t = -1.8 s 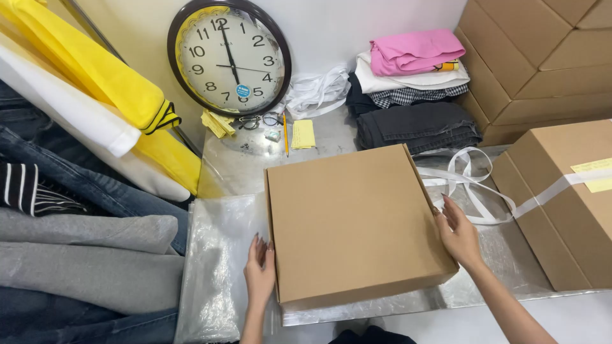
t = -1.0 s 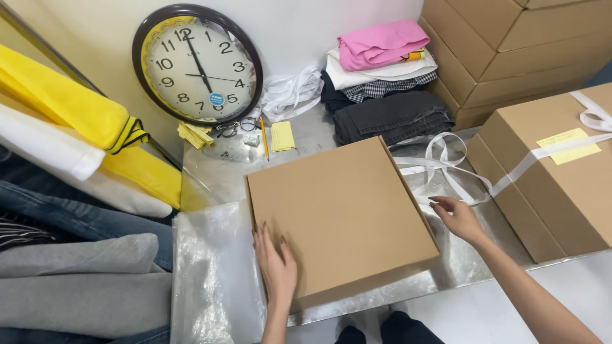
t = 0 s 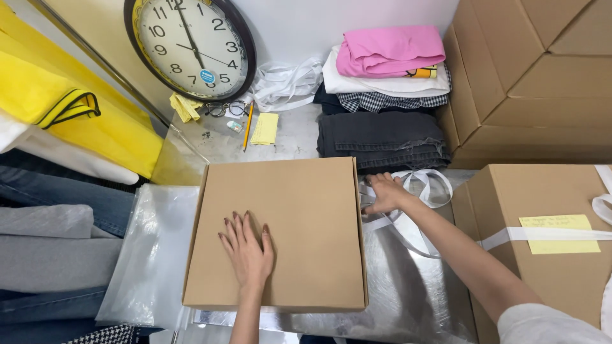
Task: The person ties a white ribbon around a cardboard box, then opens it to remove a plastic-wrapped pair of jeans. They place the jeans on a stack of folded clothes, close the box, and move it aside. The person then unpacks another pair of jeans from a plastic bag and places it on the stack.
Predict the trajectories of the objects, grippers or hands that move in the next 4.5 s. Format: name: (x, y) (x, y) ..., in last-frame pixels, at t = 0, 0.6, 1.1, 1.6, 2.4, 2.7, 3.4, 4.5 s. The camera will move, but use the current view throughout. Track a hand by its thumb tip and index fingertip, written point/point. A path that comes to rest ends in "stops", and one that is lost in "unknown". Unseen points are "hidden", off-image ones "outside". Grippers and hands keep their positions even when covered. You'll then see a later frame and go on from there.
brown cardboard box: (277, 232) (277, 232) (287, 230) (290, 229) (288, 237) stops
white ribbon: (411, 199) (416, 209) (418, 214) (413, 207) (398, 185) (403, 190) (436, 138) (319, 127)
left hand: (264, 232)/(247, 214) (272, 227)/(266, 207) (191, 235)/(199, 235) (189, 239)/(197, 240) (326, 199)/(324, 170) (341, 192)/(338, 189) (343, 193)/(338, 191) (282, 81)/(291, 100)
right hand: (365, 213)/(369, 176) (369, 224)/(374, 217) (375, 222)/(373, 214) (401, 196)/(400, 190) (390, 167)/(382, 166) (406, 167)/(399, 168) (448, 121)/(445, 120) (317, 95)/(306, 93)

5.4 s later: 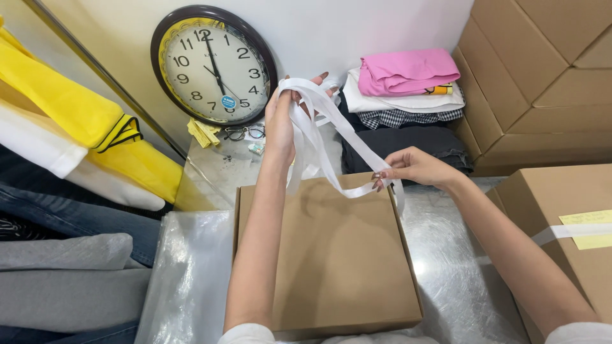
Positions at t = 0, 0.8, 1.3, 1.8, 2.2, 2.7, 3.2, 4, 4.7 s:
white ribbon: (320, 134) (325, 147) (321, 146) (307, 131) (309, 137) (336, 165) (341, 146) (333, 146) (269, 160)
left hand: (295, 79)/(301, 100) (317, 107)/(320, 116) (293, 101)/(301, 118) (262, 97)/(268, 110) (261, 107)/(266, 118) (330, 135)/(330, 147) (335, 142)/(330, 147) (314, 89)/(320, 100) (192, 101)/(203, 107)
right hand: (373, 179)/(371, 179) (338, 190)/(336, 148) (380, 160)/(378, 167) (404, 163)/(404, 167) (443, 156)/(440, 161) (349, 152)/(342, 107) (359, 110)/(354, 117) (322, 175)/(321, 158) (383, 215)/(376, 212)

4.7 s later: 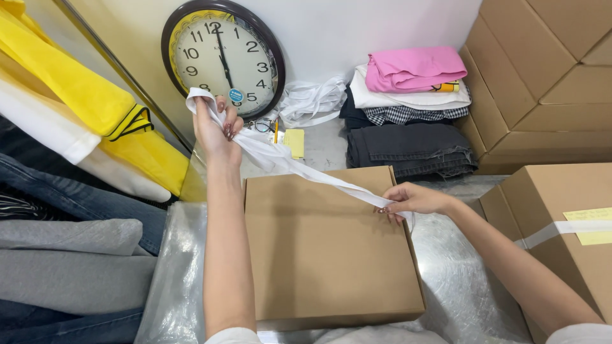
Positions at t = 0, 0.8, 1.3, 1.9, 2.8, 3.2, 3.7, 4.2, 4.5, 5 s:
white ribbon: (273, 155) (305, 138) (277, 149) (287, 160) (337, 167) (329, 165) (319, 161) (324, 152) (316, 149) (328, 127)
left hand: (197, 94)/(207, 99) (295, 76)/(294, 66) (233, 85)/(227, 77) (253, 96)/(252, 88) (328, 107)/(331, 113) (307, 112)/(314, 112) (290, 112)/(321, 117) (306, 110)/(326, 111) (318, 108)/(322, 107) (325, 96)/(327, 114)
right hand: (384, 213)/(377, 210) (357, 221)/(361, 200) (379, 207)/(380, 197) (394, 186)/(393, 174) (338, 115)/(341, 117) (322, 122)/(324, 119) (317, 127)/(323, 129) (314, 116)/(318, 123) (316, 118)/(317, 124) (337, 103)/(338, 112)

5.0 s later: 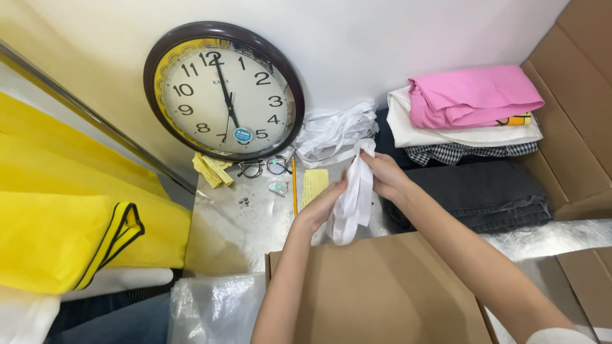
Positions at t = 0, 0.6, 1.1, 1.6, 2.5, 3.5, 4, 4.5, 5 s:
brown cardboard box: (373, 298) (373, 298) (373, 298) (373, 298) (373, 298) (355, 295) (427, 315) (452, 338) outside
white ribbon: (354, 193) (340, 123) (341, 121) (336, 125) (330, 169) hidden hidden hidden hidden
left hand: (355, 168)/(351, 174) (325, 137)/(333, 135) (304, 138)/(325, 127) (309, 146)/(322, 139) (261, 241)/(266, 224) outside outside outside outside
right hand: (358, 151)/(358, 157) (363, 103)/(360, 104) (366, 115)/(365, 119) (363, 108)/(363, 115) (443, 224)/(433, 211) outside outside outside outside

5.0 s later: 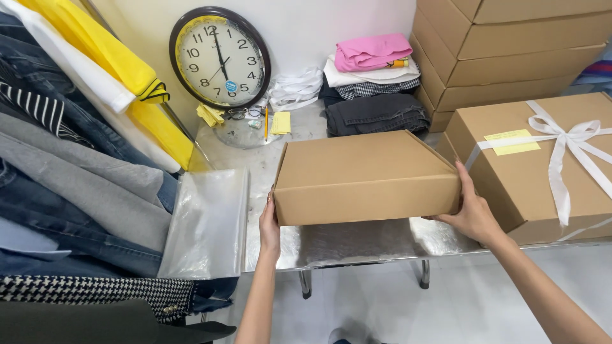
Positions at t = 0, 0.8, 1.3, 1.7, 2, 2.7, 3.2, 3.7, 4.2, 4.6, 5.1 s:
brown cardboard box: (361, 177) (368, 183) (365, 197) (371, 193) (366, 162) (367, 149) (363, 146) stops
plastic-wrapped folded jeans: hidden hidden hidden (364, 182) (364, 182) (364, 182) (364, 182) (369, 180) (370, 183) (370, 185) (361, 161)
left hand: (272, 199)/(274, 186) (285, 213)/(287, 200) (291, 229)/(290, 216) (273, 170)/(274, 150) (257, 120)/(271, 98) (295, 138)/(299, 127) (304, 152)/(299, 148) (322, 173)/(306, 182) (321, 179)/(311, 183) (324, 178)/(314, 181) (312, 170)/(300, 168)
right hand: (430, 216)/(458, 157) (487, 199)/(453, 190) (478, 196)/(476, 192) (516, 139)/(480, 125) (469, 80)/(452, 71) (416, 119)/(428, 96) (421, 134)/(443, 115) (403, 166)/(421, 169) (393, 168)/(410, 168) (401, 174)/(413, 168) (395, 139)/(405, 123)

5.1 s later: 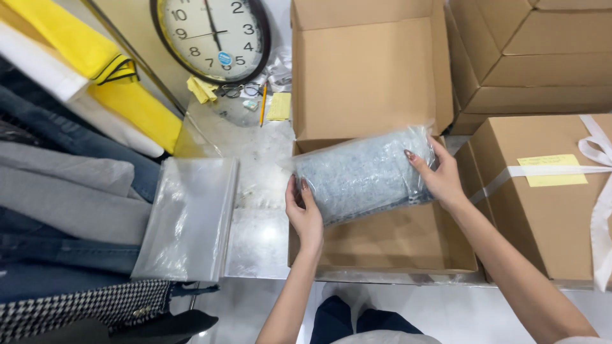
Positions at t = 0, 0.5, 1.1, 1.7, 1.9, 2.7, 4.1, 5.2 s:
brown cardboard box: (373, 134) (373, 134) (373, 134) (373, 134) (373, 134) (363, 142) (399, 185) (374, 205)
plastic-wrapped folded jeans: (363, 177) (241, 202) (244, 218) (250, 210) stops
left hand: (303, 183)/(291, 177) (207, 251)/(191, 252) (230, 258)/(213, 268) (204, 248)/(183, 246) (212, 209)/(198, 199) (298, 117)/(293, 116) (283, 159)/(262, 124) (292, 241)/(295, 239)
right hand: (408, 154)/(424, 133) (251, 158)/(249, 133) (229, 176)/(232, 161) (236, 159)/(233, 156) (264, 144)/(263, 143) (433, 108)/(449, 92) (536, 142)/(546, 102) (474, 265)/(459, 254)

